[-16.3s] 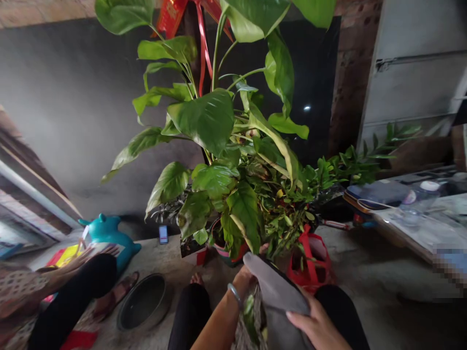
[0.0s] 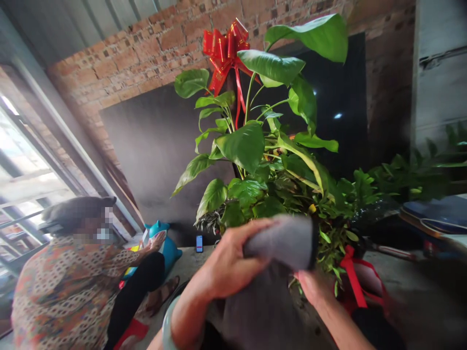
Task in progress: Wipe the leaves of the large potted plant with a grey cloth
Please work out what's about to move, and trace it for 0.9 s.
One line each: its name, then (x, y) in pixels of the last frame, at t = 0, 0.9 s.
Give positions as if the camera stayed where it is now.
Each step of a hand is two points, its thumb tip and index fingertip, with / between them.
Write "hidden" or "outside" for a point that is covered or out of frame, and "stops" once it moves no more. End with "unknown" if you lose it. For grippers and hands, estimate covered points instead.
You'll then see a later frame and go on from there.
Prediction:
grey cloth: (270, 277) (270, 309)
left hand: (266, 260)/(276, 226) (268, 284)/(270, 259)
right hand: (289, 252)/(288, 257) (310, 254)/(312, 252)

